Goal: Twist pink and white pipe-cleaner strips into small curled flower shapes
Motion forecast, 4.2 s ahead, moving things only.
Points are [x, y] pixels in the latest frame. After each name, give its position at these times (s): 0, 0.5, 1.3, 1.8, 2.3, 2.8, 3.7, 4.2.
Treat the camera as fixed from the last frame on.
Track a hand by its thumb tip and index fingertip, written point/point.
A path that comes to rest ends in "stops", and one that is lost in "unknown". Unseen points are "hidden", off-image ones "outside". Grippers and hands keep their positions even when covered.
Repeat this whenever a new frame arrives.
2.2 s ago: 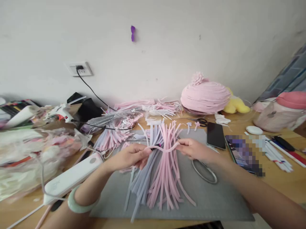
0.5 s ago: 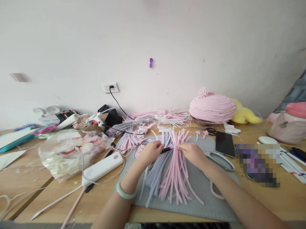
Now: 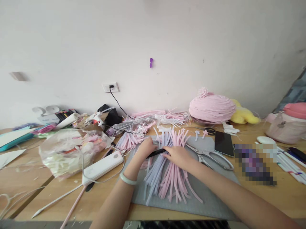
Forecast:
pink pipe cleaner: [152, 146] [137, 139] [160, 144] [162, 141] [164, 143] [164, 145] [166, 149] [157, 141]
black pen: [157, 152] [159, 140] [167, 143] stops
thin white stick: hidden hidden hidden [172, 129] [175, 132] [177, 135] [190, 155] [174, 131]
left hand: [157, 147]/[154, 145] [126, 127]/[131, 127] [162, 144]/[161, 143] [163, 141]/[162, 141] [165, 141]/[164, 140] [165, 143]/[164, 146] [167, 150]/[165, 152] [160, 140]/[157, 141]
right hand: [164, 155]/[163, 150] [170, 142]/[170, 143] [174, 142]/[169, 142] [169, 142]/[166, 142] [171, 145]/[167, 145] [169, 146]/[166, 145] [171, 145]/[168, 147] [207, 163]/[207, 162]

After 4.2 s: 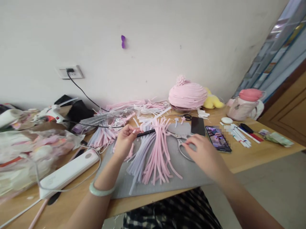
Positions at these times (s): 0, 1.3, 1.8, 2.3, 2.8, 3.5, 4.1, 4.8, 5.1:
pink pipe cleaner: [136, 132] [134, 130] [137, 132] [141, 132] [145, 135] [152, 143] [151, 136] [148, 138] [151, 137]
thin white stick: [154, 119] [149, 117] [153, 119] [157, 120] [158, 119] [172, 133] [167, 126] [157, 126] [166, 133]
left hand: [140, 130]/[136, 132] [137, 128]/[134, 131] [141, 130]/[138, 132] [143, 131]/[139, 134] [147, 136]/[144, 139] [153, 144]/[154, 150] [152, 137]/[147, 140] [142, 135]/[143, 138] [142, 143]/[147, 145]

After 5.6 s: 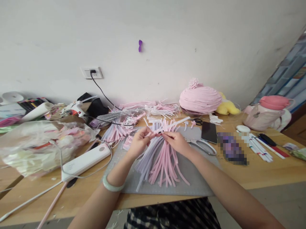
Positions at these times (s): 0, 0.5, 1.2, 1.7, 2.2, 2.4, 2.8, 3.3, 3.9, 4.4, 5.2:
pink pipe cleaner: [157, 134] [159, 138] [157, 136] [161, 142] [155, 132] [157, 133] [161, 141] [164, 144] [162, 133] [160, 133] [154, 129]
thin white stick: [172, 125] [175, 135] [168, 127] [174, 143] [165, 127] [166, 130] [173, 139] [178, 143] [172, 130] [172, 129] [173, 122]
left hand: [155, 135]/[150, 137] [148, 141]/[152, 142] [152, 133]/[148, 136] [151, 145]/[155, 147] [151, 132]/[147, 134] [150, 135]/[149, 137] [147, 143]/[154, 145] [158, 146]/[155, 146] [158, 136]/[154, 138] [157, 138]/[156, 134] [152, 135]/[152, 128]
right hand: [163, 136]/[159, 138] [170, 135]/[165, 135] [159, 142]/[156, 142] [171, 134]/[168, 135] [163, 137]/[160, 139] [162, 143]/[161, 147] [171, 135]/[170, 140] [173, 143]/[173, 145] [172, 133]/[173, 136] [174, 131]/[173, 132] [175, 125]/[173, 125]

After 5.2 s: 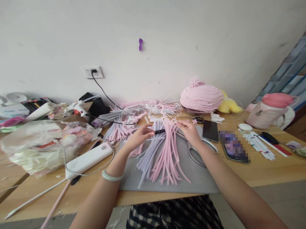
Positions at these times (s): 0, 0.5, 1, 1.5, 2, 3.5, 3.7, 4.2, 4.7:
pink pipe cleaner: [155, 127] [156, 132] [160, 134] [160, 134] [160, 138] [159, 132] [160, 134] [158, 134] [157, 133]
left hand: [153, 134]/[153, 127] [159, 133]/[158, 132] [157, 132]/[156, 132] [161, 134]/[159, 132] [162, 137]/[161, 135] [158, 133]/[158, 135] [162, 135]/[161, 137] [163, 136]/[162, 135] [160, 134]/[158, 133]
right hand: [176, 123]/[174, 124] [172, 127]/[173, 123] [167, 135]/[165, 136] [166, 132]/[168, 131] [167, 135]/[170, 135] [172, 135]/[166, 136] [170, 137]/[165, 137] [169, 134]/[168, 132] [164, 135]/[164, 135]

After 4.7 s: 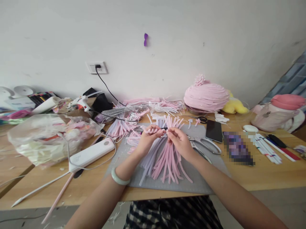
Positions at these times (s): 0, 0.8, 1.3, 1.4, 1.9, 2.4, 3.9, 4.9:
left hand: [163, 132]/[161, 131] [166, 135]/[161, 134] [164, 134]/[163, 131] [164, 133]/[163, 130] [167, 135]/[164, 131] [165, 134]/[163, 130] [164, 132]/[161, 131] [166, 135]/[166, 134]

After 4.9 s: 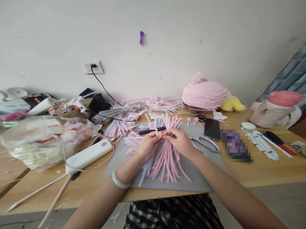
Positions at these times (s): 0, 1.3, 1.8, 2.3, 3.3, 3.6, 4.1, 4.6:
left hand: [164, 134]/[164, 133] [161, 132]/[156, 133] [158, 132]/[162, 133] [159, 131]/[163, 132] [162, 135]/[161, 135] [160, 133]/[159, 134] [162, 135]/[160, 135] [159, 137]/[157, 136]
right hand: [164, 137]/[162, 136] [164, 136]/[162, 136] [164, 135]/[163, 136] [165, 135]/[163, 136] [167, 135]/[164, 132] [169, 134]/[167, 134] [165, 139]/[165, 138] [166, 143]/[163, 143]

